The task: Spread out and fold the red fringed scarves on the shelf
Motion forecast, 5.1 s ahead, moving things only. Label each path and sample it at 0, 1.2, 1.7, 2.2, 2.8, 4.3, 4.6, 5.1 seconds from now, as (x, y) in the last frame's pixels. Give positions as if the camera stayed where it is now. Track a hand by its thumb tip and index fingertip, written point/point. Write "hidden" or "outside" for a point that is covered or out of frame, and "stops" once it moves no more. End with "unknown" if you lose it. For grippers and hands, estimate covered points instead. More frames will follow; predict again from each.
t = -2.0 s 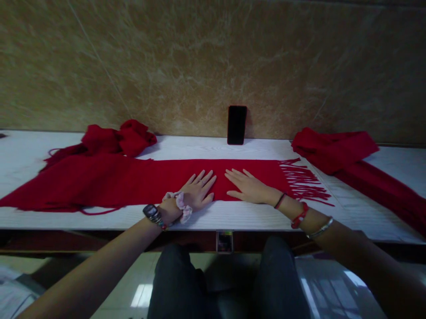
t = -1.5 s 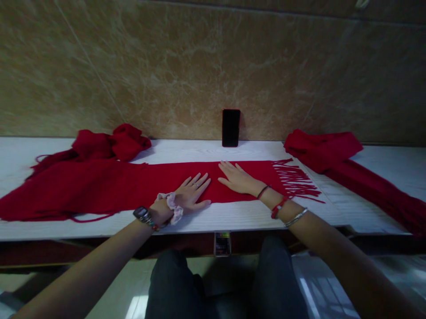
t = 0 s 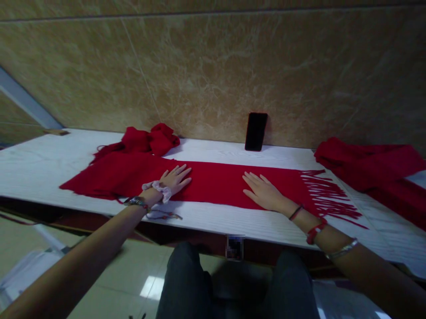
left hand: (190, 178)/(191, 169) (223, 168)/(223, 163) (224, 168)/(223, 163) (223, 168)/(223, 163) (197, 174)/(200, 166) (232, 171)/(233, 162) (226, 178)/(228, 168) (214, 171)/(213, 162)
right hand: (244, 192)/(242, 178) (245, 138)/(262, 124) (245, 139)/(260, 124) (257, 130)/(266, 118) (237, 172)/(235, 164) (260, 152)/(260, 142) (257, 142)/(259, 130) (257, 136)/(262, 124)

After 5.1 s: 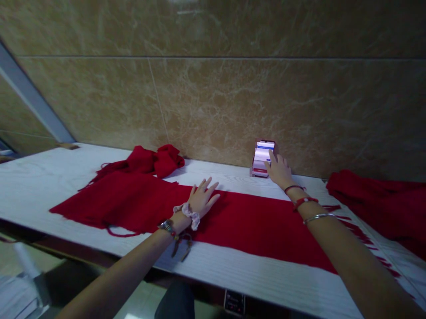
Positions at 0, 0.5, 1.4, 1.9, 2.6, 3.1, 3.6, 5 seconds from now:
long flat red fringed scarf: (186, 200) (186, 200) (186, 200) (186, 200) (187, 208) (187, 210) (186, 210) (191, 212)
left hand: (219, 198)/(219, 187) (219, 202)/(219, 191) (191, 204)/(195, 193) (201, 229)/(207, 215) (193, 225)/(206, 223) (178, 237)/(202, 225) (215, 238)/(218, 220) (214, 219)/(220, 204)
right hand: (266, 162)/(270, 150) (268, 171)/(270, 161) (236, 218)/(231, 201) (229, 233)/(222, 214) (234, 239)/(216, 228) (241, 242)/(222, 233) (238, 233)/(232, 233) (247, 251)/(230, 245)

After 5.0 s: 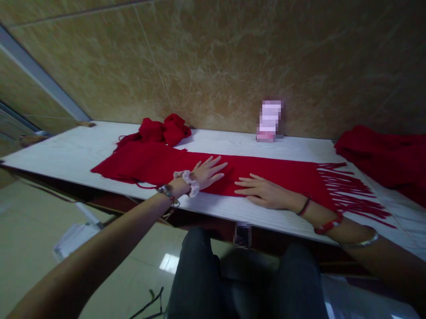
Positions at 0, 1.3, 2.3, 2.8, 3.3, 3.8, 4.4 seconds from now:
left hand: (218, 177)/(224, 166) (232, 168)/(231, 159) (231, 167)/(231, 158) (231, 168)/(231, 159) (231, 167)/(231, 159) (231, 167)/(231, 159) (241, 163)/(243, 155)
right hand: (246, 198)/(233, 194) (311, 170)/(313, 161) (289, 165)/(291, 154) (291, 179)/(288, 166) (261, 179)/(260, 163) (317, 187)/(312, 174) (256, 197)/(251, 182)

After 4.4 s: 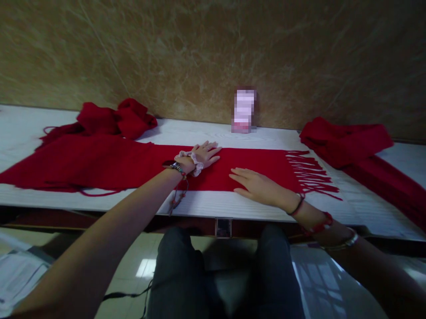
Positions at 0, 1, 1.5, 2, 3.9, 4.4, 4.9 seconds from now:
long flat red fringed scarf: (166, 162) (167, 166) (175, 170) (178, 170) (215, 160) (204, 161) (204, 162)
right hand: (235, 190)/(229, 176) (223, 187)/(217, 182) (217, 187)/(217, 191) (227, 180)/(225, 183) (319, 181)/(309, 177) (312, 187)/(304, 184) (312, 188)/(302, 182)

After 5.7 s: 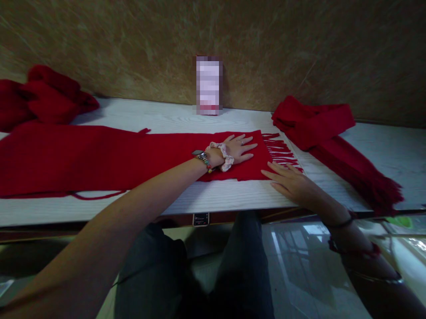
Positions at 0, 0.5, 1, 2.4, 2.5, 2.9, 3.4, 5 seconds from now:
left hand: (252, 156)/(257, 145) (243, 153)/(244, 141) (239, 154)/(239, 140) (235, 153)/(232, 137) (235, 153)/(232, 136) (235, 153)/(231, 136) (235, 153)/(231, 136) (225, 171)/(228, 164)
right hand: (273, 183)/(262, 172) (253, 156)/(251, 142) (245, 153)/(244, 138) (256, 139)/(252, 125) (244, 139)/(239, 127) (258, 141)/(255, 132) (264, 159)/(258, 147) (244, 174)/(237, 163)

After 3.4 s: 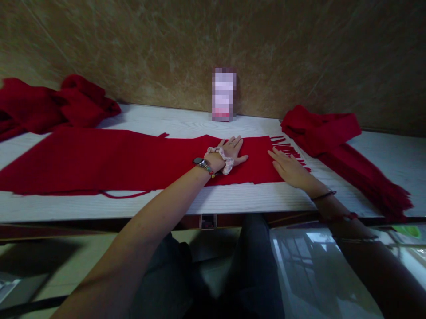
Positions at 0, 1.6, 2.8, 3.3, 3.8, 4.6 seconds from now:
left hand: (247, 157)/(242, 141) (240, 174)/(241, 167) (236, 184)/(238, 175) (249, 158)/(248, 150) (250, 161)/(249, 149) (241, 178)/(249, 175)
right hand: (274, 163)/(268, 152) (257, 177)/(249, 167) (264, 181)/(252, 175) (263, 174)/(254, 161) (268, 184)/(259, 171) (281, 180)/(269, 176)

